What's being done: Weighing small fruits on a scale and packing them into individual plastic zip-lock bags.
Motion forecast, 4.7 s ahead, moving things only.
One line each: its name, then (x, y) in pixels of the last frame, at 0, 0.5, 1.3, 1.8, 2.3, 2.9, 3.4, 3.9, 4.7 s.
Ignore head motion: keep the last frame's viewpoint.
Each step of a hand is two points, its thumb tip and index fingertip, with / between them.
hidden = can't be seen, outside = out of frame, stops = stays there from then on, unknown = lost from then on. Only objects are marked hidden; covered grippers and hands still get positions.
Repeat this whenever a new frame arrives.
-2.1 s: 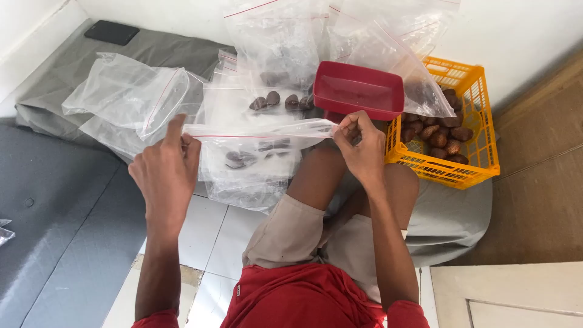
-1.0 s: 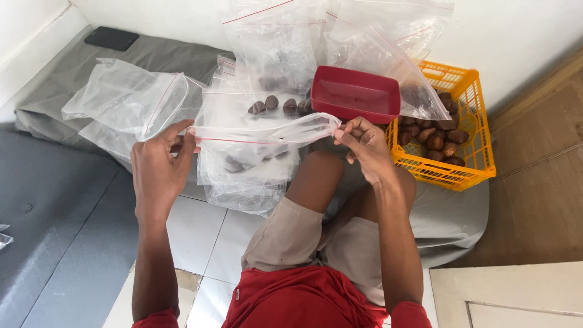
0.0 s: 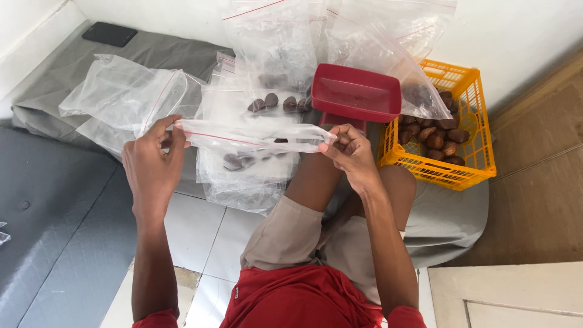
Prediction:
clear zip-lock bag with four brown fruits: (251, 148) (254, 147) (250, 143) (261, 150) (261, 153) (261, 141) (251, 96) (250, 93) (253, 140)
left hand: (175, 127)/(181, 118) (175, 126)/(181, 122) (175, 126)/(186, 122) (190, 137)/(199, 128) (188, 134)/(198, 125) (191, 117)/(202, 108) (160, 43)/(162, 43) (167, 21)/(169, 28) (202, 148)/(189, 125)
right hand: (321, 146)/(330, 134) (332, 140)/(334, 140) (328, 147)/(329, 144) (346, 138)/(356, 124) (348, 148)/(339, 157) (347, 129)/(356, 146) (343, 54)/(355, 71) (336, 44)/(352, 63) (339, 123)/(339, 139)

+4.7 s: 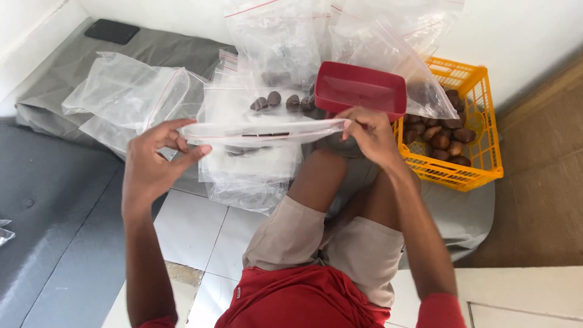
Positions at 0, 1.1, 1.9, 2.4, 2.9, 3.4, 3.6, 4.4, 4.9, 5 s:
clear zip-lock bag with four brown fruits: (259, 140) (278, 156) (278, 161) (280, 161) (281, 158) (277, 158) stops
left hand: (207, 148)/(195, 125) (235, 168)/(237, 167) (259, 181)/(260, 178) (260, 181)/(260, 179) (257, 179)/(257, 180) (255, 177)/(256, 178) stops
right hand: (346, 125)/(346, 141) (359, 162)/(360, 155) (270, 187)/(267, 183) (273, 188)/(272, 186) (268, 185)/(268, 184) (266, 185)/(267, 184) (267, 185)/(267, 182) (262, 183)/(263, 180) stops

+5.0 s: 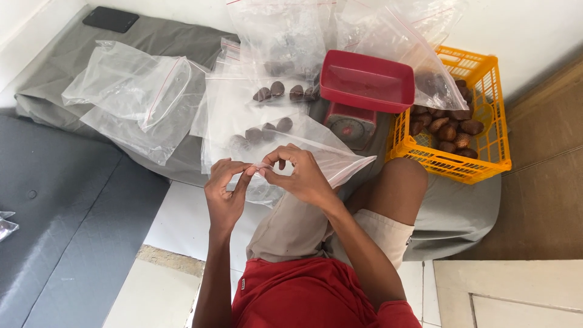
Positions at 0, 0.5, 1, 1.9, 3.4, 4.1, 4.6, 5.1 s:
left hand: (256, 167)/(256, 166) (253, 166)/(253, 166) (253, 166)/(254, 166) (242, 166)/(244, 165) (234, 166)/(236, 166) (233, 165)/(235, 166) stops
right hand: (261, 172)/(262, 170) (261, 170)/(261, 168) (267, 172)/(268, 170) (261, 174)/(264, 169) (271, 167)/(271, 167) (263, 165)/(263, 165) (270, 164)/(273, 164) (271, 167)/(277, 166)

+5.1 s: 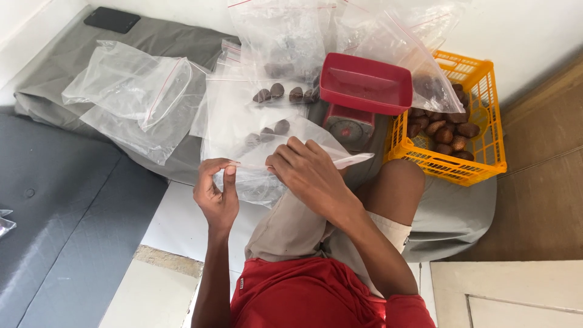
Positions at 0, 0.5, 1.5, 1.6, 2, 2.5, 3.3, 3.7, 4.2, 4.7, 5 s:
left hand: (231, 164)/(232, 166) (227, 164)/(230, 165) (225, 164)/(229, 167) (224, 164)/(227, 167) (261, 174)/(253, 165) (263, 169)/(266, 168) (257, 167)/(260, 168) (254, 168)/(259, 168) (248, 166)/(255, 168) (244, 165)/(251, 166) (241, 164)/(249, 165)
right hand: (272, 166)/(277, 166) (273, 161)/(279, 162) (285, 162)/(288, 160) (285, 163)/(287, 162) (285, 165)/(286, 164) (293, 162)/(292, 162) (294, 160)/(293, 159) (295, 160)/(294, 158) (302, 157)/(300, 154) (308, 156)/(308, 153) (315, 155)/(316, 150)

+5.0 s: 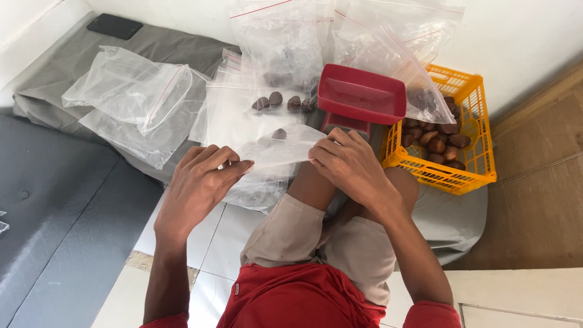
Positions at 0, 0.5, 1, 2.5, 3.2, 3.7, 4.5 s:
left hand: (242, 168)/(250, 169) (240, 167)/(245, 168) (236, 166)/(242, 165) (237, 152)/(240, 150) (246, 157)/(237, 164) (232, 163)/(242, 164) (247, 169)/(255, 167)
right hand: (314, 160)/(315, 156) (319, 137)/(326, 143) (336, 149)/(344, 150) (317, 161)/(313, 134) (259, 158)/(262, 154) (264, 153)/(264, 158) (283, 163)/(282, 168)

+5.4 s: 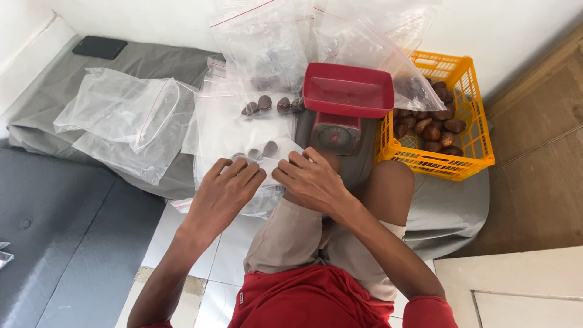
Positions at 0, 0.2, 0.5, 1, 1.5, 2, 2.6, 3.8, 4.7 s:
clear zip-lock bag with four brown fruits: (264, 167) (263, 165) (262, 164) (258, 168) (255, 169) (252, 170) (253, 169) (249, 120) (261, 64)
left hand: (246, 178)/(252, 182) (247, 180)/(250, 184) (241, 178)/(246, 178) (250, 180)/(259, 179) (257, 176)/(257, 178) (265, 166)/(279, 164) (259, 168)/(277, 171) (201, 81)/(201, 77) (254, 87)/(257, 82)
right hand: (280, 172)/(283, 176) (281, 171)/(288, 174) (296, 169)/(294, 171) (290, 171)/(295, 177) (306, 170)/(310, 177) (297, 163)/(312, 169) (312, 167)/(322, 173) (307, 74)/(304, 68) (306, 47)/(325, 3)

